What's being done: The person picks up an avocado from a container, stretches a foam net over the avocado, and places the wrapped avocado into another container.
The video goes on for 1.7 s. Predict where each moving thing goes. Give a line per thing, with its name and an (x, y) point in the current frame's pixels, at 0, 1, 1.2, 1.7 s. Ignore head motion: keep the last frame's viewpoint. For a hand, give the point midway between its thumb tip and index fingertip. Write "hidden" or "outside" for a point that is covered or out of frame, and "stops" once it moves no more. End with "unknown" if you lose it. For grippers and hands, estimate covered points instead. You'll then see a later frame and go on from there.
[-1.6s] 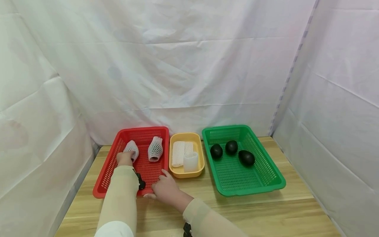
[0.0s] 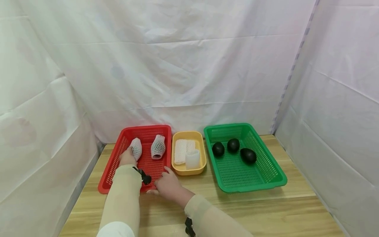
left hand: (126, 152) (124, 137) (129, 132) (158, 133)
right hand: (152, 192) (150, 187) (155, 175) (187, 152)

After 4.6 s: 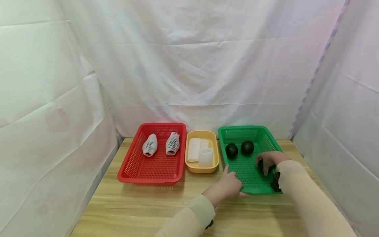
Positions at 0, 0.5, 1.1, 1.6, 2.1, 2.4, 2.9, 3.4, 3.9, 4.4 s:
dark avocado: (264, 165) (260, 167) (253, 167) (247, 161) (231, 164) (226, 167) (219, 174) (212, 180) (208, 181) (206, 183)
left hand: (246, 196) (245, 196) (245, 197) (244, 179) (229, 164) (225, 164) (218, 170) (210, 179) (206, 182) (203, 181)
right hand: (263, 171) (259, 170) (248, 159) (245, 152) (233, 156) (229, 158) (225, 170) (223, 173) (223, 170) (213, 190)

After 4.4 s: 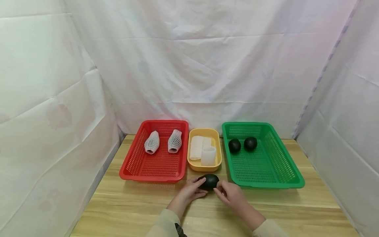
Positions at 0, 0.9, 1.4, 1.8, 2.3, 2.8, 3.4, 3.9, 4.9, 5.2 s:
left hand: (206, 180) (199, 177) (199, 177) (199, 179) (200, 178) (197, 177) (196, 176) (196, 177) (211, 168) (213, 157)
right hand: (216, 190) (212, 178) (213, 179) (213, 179) (215, 178) (214, 178) (215, 178) (217, 178) (213, 190) (213, 189)

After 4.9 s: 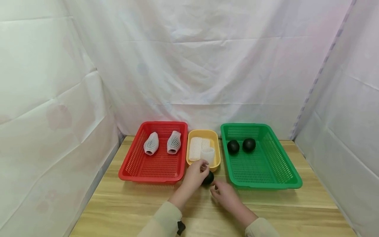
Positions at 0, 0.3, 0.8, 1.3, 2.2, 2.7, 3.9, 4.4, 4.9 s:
white foam net sleeve: (207, 156) (209, 156) (209, 157) (206, 158) (207, 166) (205, 176) (198, 171) (198, 169) (197, 167)
left hand: (209, 168) (212, 157) (209, 158) (201, 156) (195, 161) (200, 173) (190, 169) stops
right hand: (212, 190) (212, 190) (212, 186) (215, 174) (218, 172) (212, 177) (206, 178) (207, 177) (205, 180)

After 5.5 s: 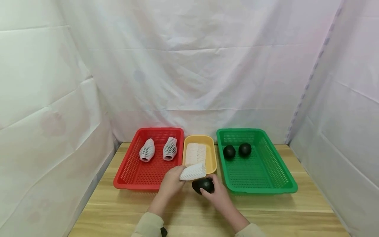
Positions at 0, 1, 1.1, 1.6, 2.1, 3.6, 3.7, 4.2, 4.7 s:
dark avocado: (203, 186) (216, 175) (217, 174) (216, 175) (211, 172) (198, 174) (198, 174) (199, 173) (204, 169)
left hand: (187, 174) (187, 175) (187, 175) (188, 175) (188, 175) (188, 176) (188, 176) (189, 173) (187, 164)
right hand: (203, 184) (218, 177) (220, 177) (220, 174) (214, 171) (202, 173) (202, 172) (202, 174) (209, 169)

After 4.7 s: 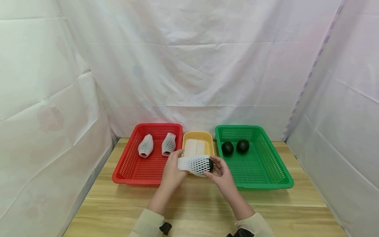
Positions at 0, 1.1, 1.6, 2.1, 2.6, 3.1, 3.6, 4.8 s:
white foam net sleeve: (195, 165) (200, 156) (205, 162) (202, 165) (202, 165) (203, 163) (205, 166) (202, 162)
left hand: (186, 160) (196, 163) (199, 167) (196, 164) (194, 165) (195, 165) (195, 167) (192, 165)

